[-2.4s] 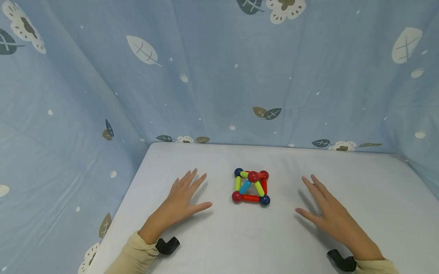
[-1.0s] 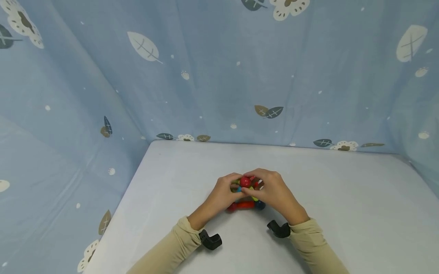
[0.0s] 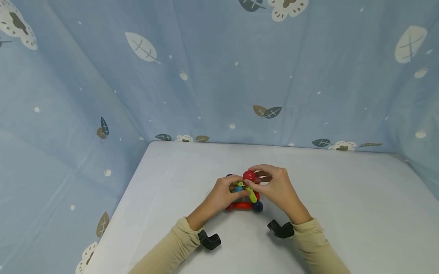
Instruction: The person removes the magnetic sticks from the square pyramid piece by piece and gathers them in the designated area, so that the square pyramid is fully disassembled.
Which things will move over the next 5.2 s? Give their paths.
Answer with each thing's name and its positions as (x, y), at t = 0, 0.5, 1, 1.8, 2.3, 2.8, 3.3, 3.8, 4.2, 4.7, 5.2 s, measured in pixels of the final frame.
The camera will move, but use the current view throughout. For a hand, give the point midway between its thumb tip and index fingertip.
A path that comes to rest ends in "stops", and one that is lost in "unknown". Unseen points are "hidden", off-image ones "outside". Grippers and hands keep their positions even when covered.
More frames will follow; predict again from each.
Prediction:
red magnetic ball: (249, 176) (277, 164) (278, 168) stops
light blue magnetic stick: (237, 190) (237, 190) (238, 189) (237, 189) (241, 192) (241, 195) (240, 195) (237, 191) (213, 179) (199, 180) (199, 179)
left hand: (249, 189) (248, 188) (248, 187) (248, 187) (252, 191) (240, 198) (240, 200) (236, 196) (211, 184) (194, 183) (194, 181)
right hand: (246, 178) (276, 165) (278, 168) (278, 164) (254, 185) stops

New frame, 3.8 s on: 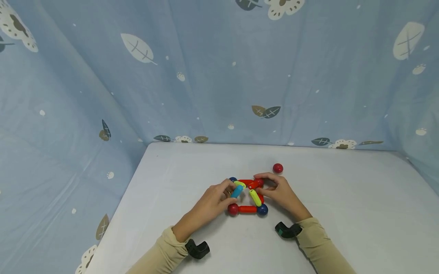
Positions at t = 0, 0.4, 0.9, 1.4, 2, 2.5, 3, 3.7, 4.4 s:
light blue magnetic stick: (237, 192) (212, 180) (198, 181) stops
yellow-green magnetic stick: (240, 184) (240, 185) (240, 184) (239, 184) (239, 185) (239, 184) (237, 184) (234, 184) (197, 186)
left hand: (236, 197) (210, 185) (194, 184) (193, 182) (236, 185) (239, 187) (238, 187) (232, 188) (194, 189)

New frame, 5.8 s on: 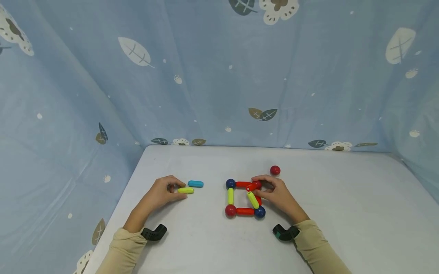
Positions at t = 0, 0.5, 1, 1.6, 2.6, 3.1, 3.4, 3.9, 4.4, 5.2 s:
red magnetic stick: (252, 186) (252, 187) (251, 189) (250, 187) (247, 188) (246, 187) (247, 188) (245, 185) (215, 191) (195, 198)
left hand: (183, 193) (199, 191) (238, 192) (249, 191) (248, 191) (247, 190) (247, 191) (243, 186) (213, 195) (193, 201)

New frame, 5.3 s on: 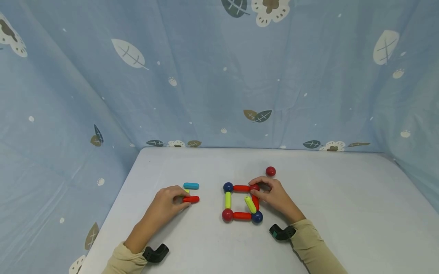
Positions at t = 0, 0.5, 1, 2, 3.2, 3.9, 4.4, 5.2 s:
yellow-green magnetic stick: (250, 205) (250, 205) (250, 205) (249, 207) (247, 208) (236, 195) (180, 194) (168, 202)
left hand: (187, 203) (187, 205) (191, 202) (251, 209) (250, 213) (236, 198) (179, 198) (166, 205)
right hand: (249, 190) (249, 190) (249, 190) (249, 202) stops

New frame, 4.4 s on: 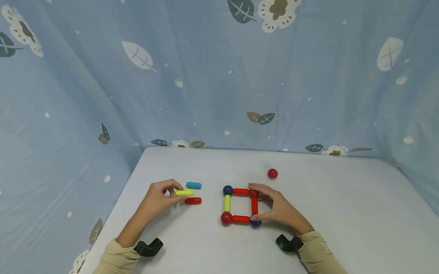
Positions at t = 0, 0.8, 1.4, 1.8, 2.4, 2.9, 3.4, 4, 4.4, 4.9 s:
magnetic stick and ball structure: (241, 207) (241, 208) (242, 209) (242, 212) (244, 216) (245, 220) stops
yellow-green magnetic stick: (184, 193) (171, 201) stops
red magnetic stick: (241, 192) (242, 193) (243, 194) (243, 196) (243, 200) stops
dark blue magnetic ball: (228, 190) (229, 191) (229, 191) (230, 194) (229, 199) (230, 202) (228, 201) stops
left hand: (182, 197) (169, 204) (168, 200) (177, 197) (229, 201) (240, 206) stops

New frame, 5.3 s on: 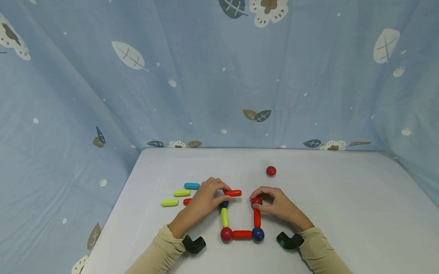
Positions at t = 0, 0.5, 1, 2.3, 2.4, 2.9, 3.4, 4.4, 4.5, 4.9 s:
magnetic stick and ball structure: (241, 221) (241, 221) (241, 221) (234, 228) (234, 228) (237, 225) (238, 228) (237, 232) stops
red magnetic stick: (233, 193) (216, 189) stops
dark blue magnetic ball: (224, 204) (223, 203) (223, 203) (241, 202) (246, 206) (253, 205) (253, 206) (274, 182) (282, 177) (288, 176)
left hand: (230, 198) (212, 191) (210, 191) (226, 218) (229, 216) (235, 211) (236, 214) stops
right hand: (251, 205) (251, 205) (250, 205) (250, 206) (250, 206) (250, 207) (249, 208) (273, 183) (281, 178) (287, 176)

